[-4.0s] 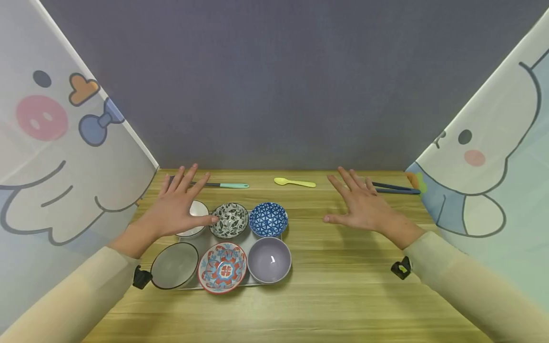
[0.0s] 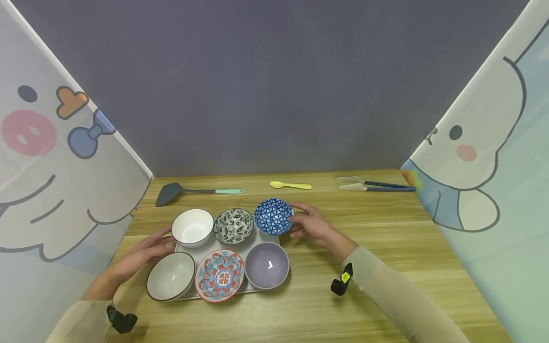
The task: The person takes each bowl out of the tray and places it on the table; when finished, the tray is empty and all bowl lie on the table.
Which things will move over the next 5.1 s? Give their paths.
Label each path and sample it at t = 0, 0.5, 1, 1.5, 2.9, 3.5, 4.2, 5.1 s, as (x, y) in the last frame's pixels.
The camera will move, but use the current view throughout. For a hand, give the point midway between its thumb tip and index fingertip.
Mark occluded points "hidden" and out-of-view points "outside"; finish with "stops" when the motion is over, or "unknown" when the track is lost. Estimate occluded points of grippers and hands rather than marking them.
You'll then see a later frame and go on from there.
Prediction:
blue patterned bowl: (274, 217) (295, 209) (309, 211) stops
black and white floral bowl: (233, 226) (242, 225) (253, 225) (259, 224) (258, 223) (258, 223) (258, 224) (258, 218)
white bowl with dark rim: (192, 228) (201, 228) (212, 228) (219, 227) stops
left hand: (163, 240) (173, 241) (185, 241) (191, 240) (175, 243) stops
right hand: (288, 214) (311, 207) (326, 210) (330, 211) (287, 208) (267, 221) (270, 219) (272, 214)

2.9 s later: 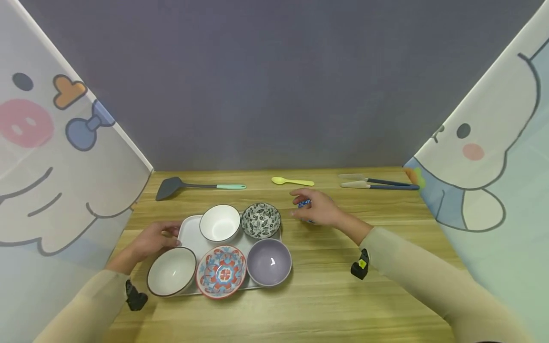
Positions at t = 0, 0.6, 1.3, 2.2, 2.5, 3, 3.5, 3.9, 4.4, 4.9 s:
black and white floral bowl: (261, 220) (261, 220) (261, 221) (261, 215) (267, 206) (299, 194) (336, 193) (355, 197) (358, 205) (357, 208)
right hand: (290, 206) (269, 218) (273, 216) (275, 211) (283, 202) (319, 190) (358, 190) (378, 197) (380, 208) (378, 211)

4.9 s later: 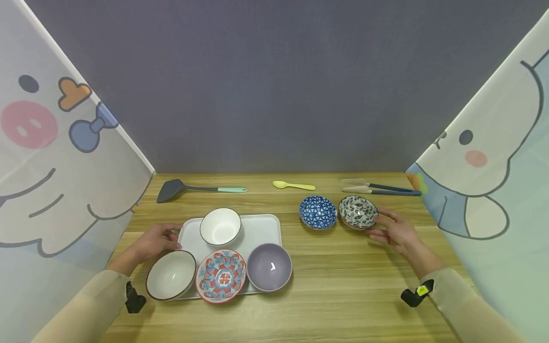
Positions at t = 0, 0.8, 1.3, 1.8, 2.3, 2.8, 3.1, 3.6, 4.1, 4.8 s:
right hand: (380, 216) (377, 219) (379, 201) (320, 188) (265, 201) (240, 214) (233, 222) (231, 226) (233, 226) (242, 221)

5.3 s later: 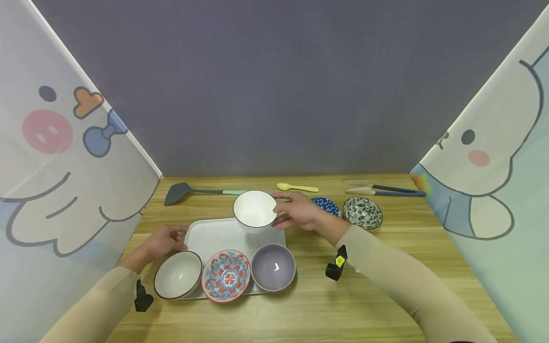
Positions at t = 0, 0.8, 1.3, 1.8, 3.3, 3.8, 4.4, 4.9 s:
white bowl with dark rim: (255, 210) (320, 201) (365, 198) (403, 201) (408, 215) stops
right hand: (270, 206) (341, 197) (388, 196) (430, 206) (435, 226) (436, 225) (397, 213) (341, 220)

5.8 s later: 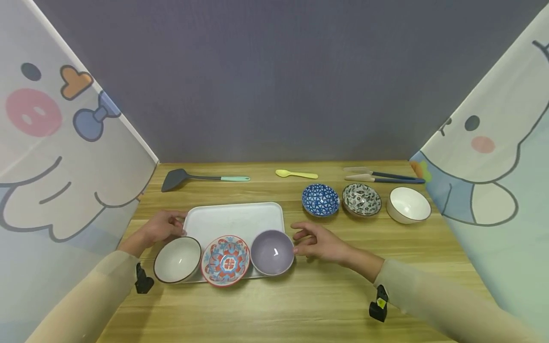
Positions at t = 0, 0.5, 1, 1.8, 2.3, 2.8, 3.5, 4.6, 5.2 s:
purple bowl: (272, 252) (272, 253) (273, 253) (274, 253) (292, 243) (315, 241) (322, 242) stops
right hand: (294, 243) (284, 252) (283, 252) (287, 249) (309, 240) (332, 239) (338, 241) (343, 228) (295, 218)

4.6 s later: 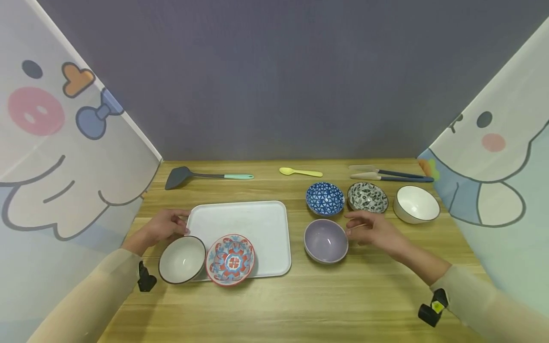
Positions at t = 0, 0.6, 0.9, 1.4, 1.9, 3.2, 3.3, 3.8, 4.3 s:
red and blue patterned bowl: (230, 259) (230, 259) (230, 259) (230, 259) (231, 260) (232, 260) (232, 260) (238, 260) (249, 244)
right hand: (348, 228) (299, 218) (269, 228) (249, 247) (241, 255) (242, 256) (242, 256) (249, 254) (263, 236)

